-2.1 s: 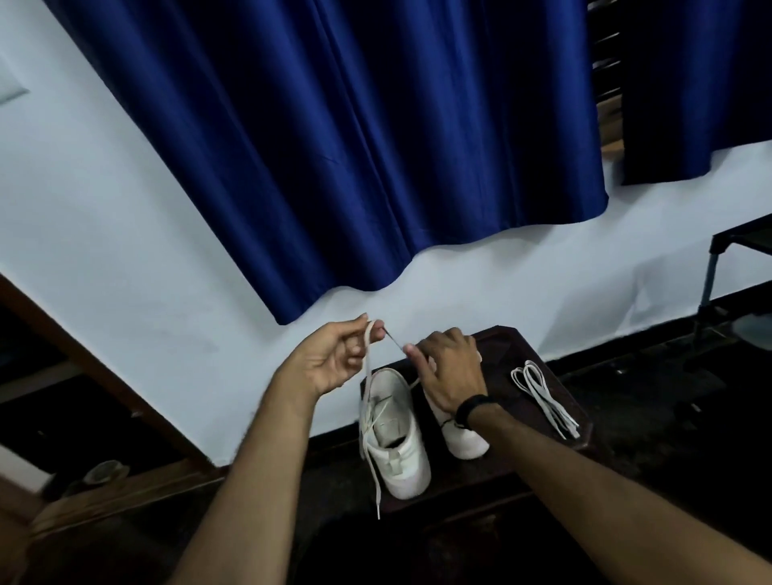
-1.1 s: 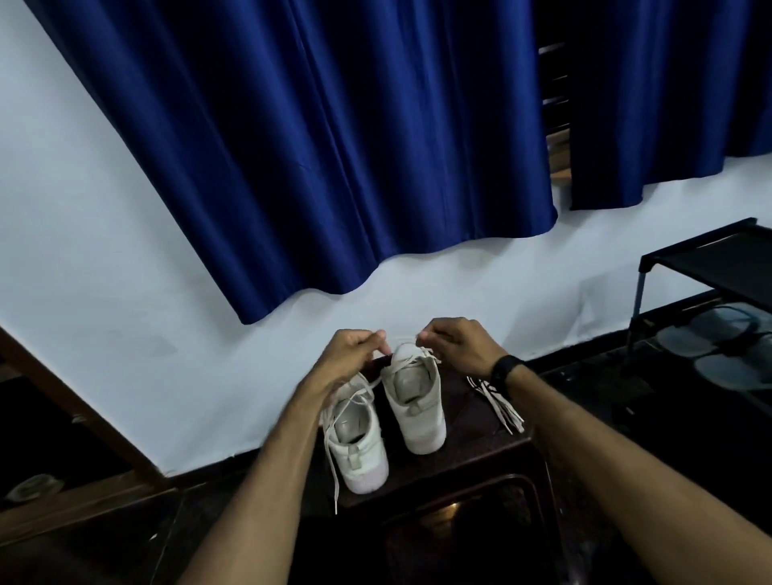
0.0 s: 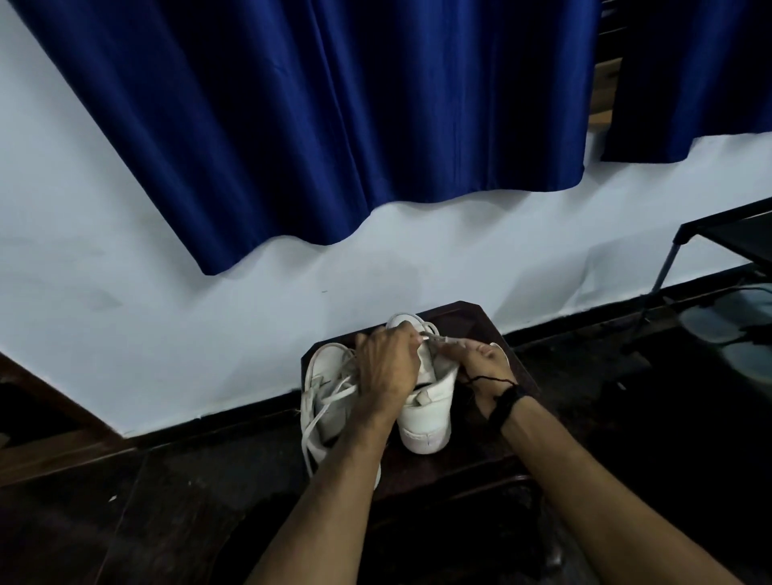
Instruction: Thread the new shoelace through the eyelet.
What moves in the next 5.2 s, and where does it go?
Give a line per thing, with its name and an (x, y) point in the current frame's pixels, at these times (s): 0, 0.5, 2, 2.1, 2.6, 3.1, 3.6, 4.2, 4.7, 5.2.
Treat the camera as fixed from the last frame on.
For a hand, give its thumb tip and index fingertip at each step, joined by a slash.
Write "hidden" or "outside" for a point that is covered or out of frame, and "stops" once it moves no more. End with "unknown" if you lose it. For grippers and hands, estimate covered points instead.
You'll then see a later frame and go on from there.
white shoelace: (425, 338) (432, 339) (435, 332) (448, 327) (475, 324) (398, 336) (347, 343) (460, 329) (456, 345) (444, 343)
left hand: (415, 331)/(410, 333) (422, 340)/(419, 338) (420, 340)/(415, 341) (418, 343)/(414, 340) (389, 366)/(384, 335) (393, 342)/(354, 340) (248, 310)/(257, 301) (385, 370)/(373, 362) (388, 370)/(374, 349) (396, 333)/(396, 360)
right hand: (436, 350)/(432, 347) (440, 350)/(431, 349) (441, 334)/(438, 336) (470, 313)/(464, 314) (511, 311)/(502, 326) (427, 380)/(456, 343) (426, 378)/(446, 355) (493, 302)/(483, 319) (479, 317)/(463, 346) (483, 269)/(472, 277)

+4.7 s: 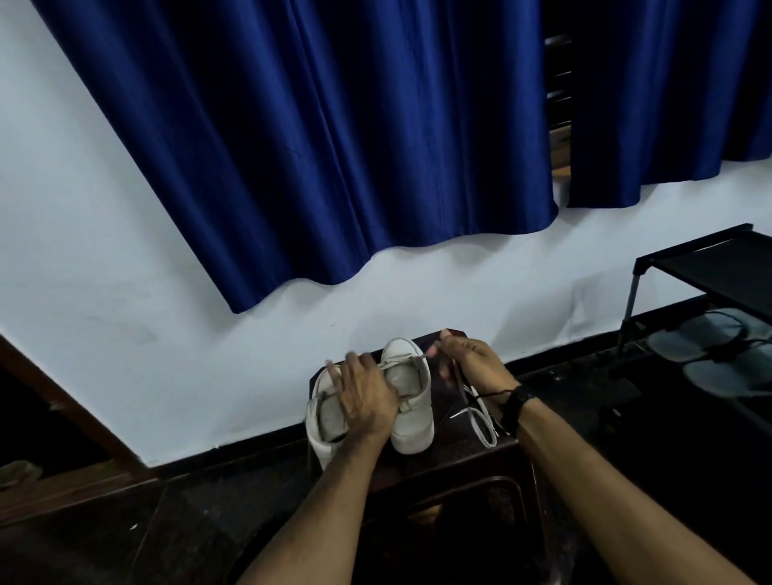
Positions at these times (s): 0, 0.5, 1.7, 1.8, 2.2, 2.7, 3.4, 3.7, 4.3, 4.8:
white shoelace: (425, 355) (416, 353) (385, 349) (390, 352) (390, 335) (386, 350) (375, 369) (373, 368) (345, 359) (301, 414)
left hand: (378, 382)/(367, 365) (378, 345)/(377, 366) (386, 359)/(382, 367) (391, 343)/(375, 362) (377, 345)/(363, 373) (368, 372)/(367, 376) (372, 369)/(370, 376) (365, 364)/(373, 376) (312, 357)/(314, 351) (258, 398)/(239, 408)
right hand: (441, 332)/(429, 355) (446, 296)/(436, 302) (384, 371)/(372, 334) (380, 364)/(375, 333) (394, 327)/(402, 337) (398, 346)/(392, 349) (386, 362)/(385, 363) (384, 363)/(387, 366) (381, 365)/(390, 360) (387, 375)/(391, 359)

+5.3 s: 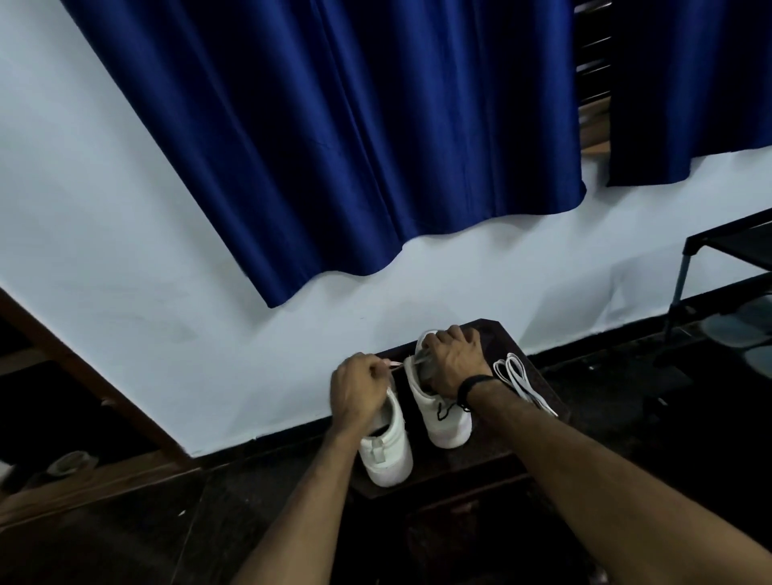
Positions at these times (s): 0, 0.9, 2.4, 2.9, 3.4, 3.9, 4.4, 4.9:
white shoelace: (396, 364) (407, 363) (436, 349) (436, 356) (449, 350) (448, 351) (452, 349) (470, 353)
left hand: (381, 363)/(385, 372) (401, 375)/(407, 378) (431, 341)/(432, 357) (421, 346)/(426, 357) (442, 353)/(445, 357) (442, 354)/(449, 353) (442, 350)/(440, 352) (420, 376)/(410, 346)
right hand: (429, 368)/(429, 346) (430, 383)/(440, 344) (448, 342)/(450, 344) (442, 353)/(451, 356) (464, 360)/(455, 364) (458, 359)/(449, 353) (455, 352)/(453, 355) (501, 351)/(508, 350)

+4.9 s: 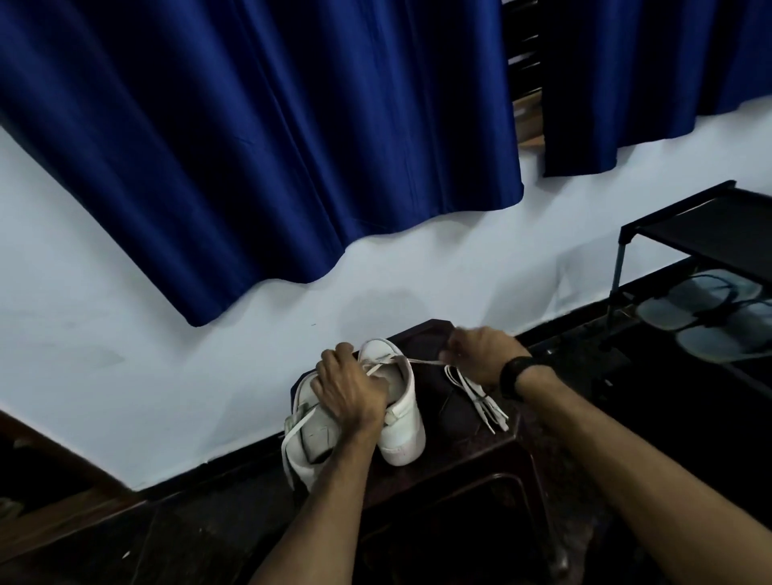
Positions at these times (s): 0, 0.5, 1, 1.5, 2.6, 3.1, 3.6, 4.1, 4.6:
white sneaker: (398, 404) (395, 405) (387, 413) (381, 420) (381, 420) (385, 412) (393, 414) stops
white shoelace: (417, 361) (420, 361) (409, 356) (342, 383) (374, 368) (379, 366) (394, 362) (394, 364) (399, 367)
left hand: (367, 389)/(355, 357) (368, 382)/(350, 376) (354, 387)/(344, 387) (329, 360)/(325, 378) (378, 324)/(381, 332) (359, 357)/(364, 367) (383, 361)/(378, 365) (388, 367)/(386, 370) (394, 363)/(385, 366)
right hand: (449, 357)/(456, 354) (446, 303)/(443, 315) (440, 346)/(431, 332) (426, 386)/(430, 387) (376, 359)/(383, 369) (387, 367)/(396, 373) (412, 381)/(404, 378) (406, 380)/(400, 373) (405, 377)/(400, 371)

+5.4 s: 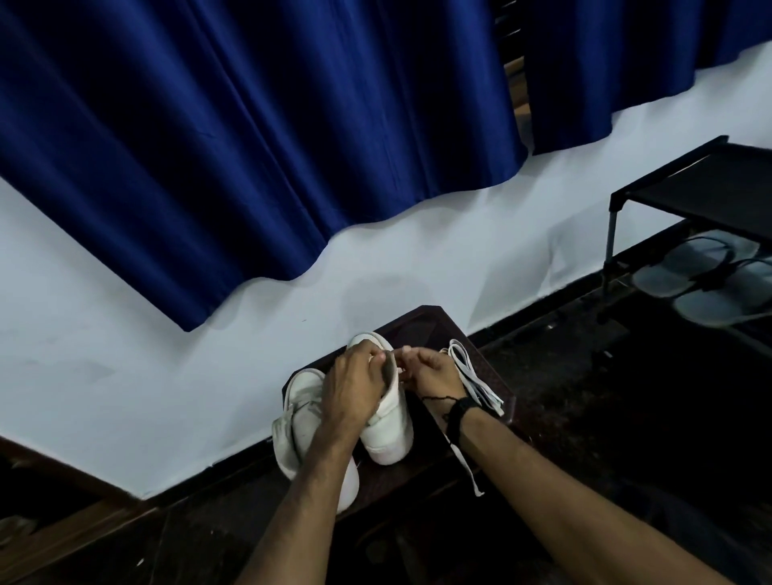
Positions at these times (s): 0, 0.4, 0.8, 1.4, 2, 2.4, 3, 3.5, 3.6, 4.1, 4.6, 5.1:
white shoelace: (392, 352) (395, 351) (411, 359) (395, 346) (389, 374) (413, 400) (401, 354) (400, 343) (401, 340) (407, 351) (409, 342) (406, 338)
left hand: (379, 353)/(378, 358) (382, 357)/(375, 356) (356, 383)/(332, 347) (353, 393)/(328, 359) (351, 381)/(333, 367) (346, 389)/(337, 375) (349, 386)/(331, 368) (379, 360)/(373, 343) (389, 361)/(384, 339) (381, 355)/(388, 356) (392, 363)/(396, 355) (370, 343)/(375, 351)
right hand: (396, 354)/(386, 361) (405, 346)/(403, 348) (437, 322)/(437, 330) (419, 322)/(415, 336) (392, 426)/(388, 439) (411, 385)/(423, 390) (406, 341)/(422, 358) (428, 309)/(430, 330) (425, 305)/(430, 330) (440, 315)/(445, 342) (442, 295)/(451, 315) (435, 289)/(440, 305)

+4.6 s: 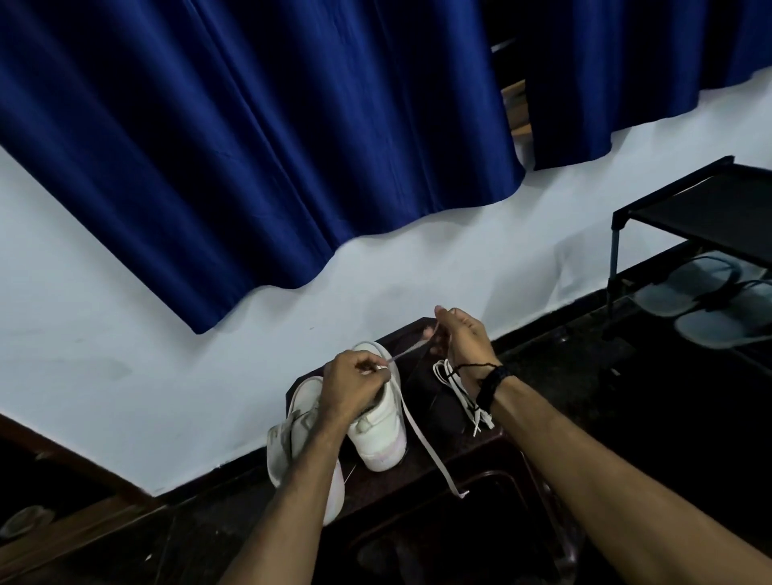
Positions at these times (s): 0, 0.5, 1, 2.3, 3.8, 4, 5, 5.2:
white sneaker: (378, 414) (376, 412) (374, 411) (356, 431) (360, 420) stops
white shoelace: (403, 353) (402, 349) (408, 374) (368, 371) (337, 380) (336, 384) (312, 388) (296, 394)
left hand: (387, 373)/(391, 365) (368, 353)/(372, 360) (380, 353)/(388, 358) (347, 365)/(351, 393) (334, 400)/(330, 393) (335, 398)/(328, 392) (294, 395)/(301, 386) (248, 393)/(249, 374)
right hand: (435, 309)/(443, 329) (430, 303)/(433, 319) (422, 376)/(424, 382) (373, 320)/(369, 323) (347, 373)/(348, 371) (347, 379)/(346, 375) (339, 383)/(352, 378) (344, 379)/(351, 374)

